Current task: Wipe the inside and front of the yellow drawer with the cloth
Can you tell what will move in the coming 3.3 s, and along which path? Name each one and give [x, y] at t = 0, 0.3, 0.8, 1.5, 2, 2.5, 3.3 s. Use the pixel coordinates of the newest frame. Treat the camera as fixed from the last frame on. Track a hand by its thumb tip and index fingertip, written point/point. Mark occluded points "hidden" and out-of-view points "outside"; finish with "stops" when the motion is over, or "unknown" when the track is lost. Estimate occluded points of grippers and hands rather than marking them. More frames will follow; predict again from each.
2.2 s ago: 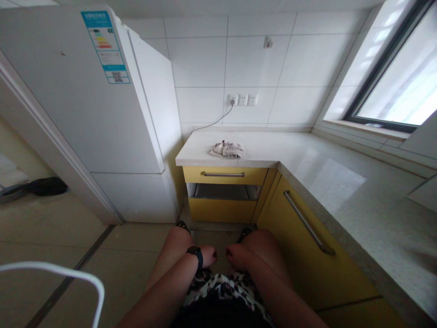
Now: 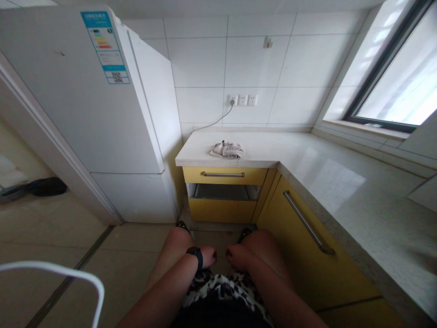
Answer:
left hand: [215, 261]/[215, 261] [214, 262]/[216, 261] [215, 277]/[218, 268] [216, 280]/[215, 283] [216, 280]/[214, 282] unknown

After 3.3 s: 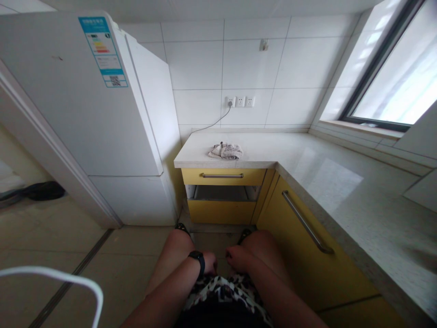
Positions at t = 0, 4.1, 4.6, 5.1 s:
right hand: [230, 260]/[228, 258] [213, 274]/[211, 272] [208, 273]/[206, 267] [207, 268]/[207, 262]

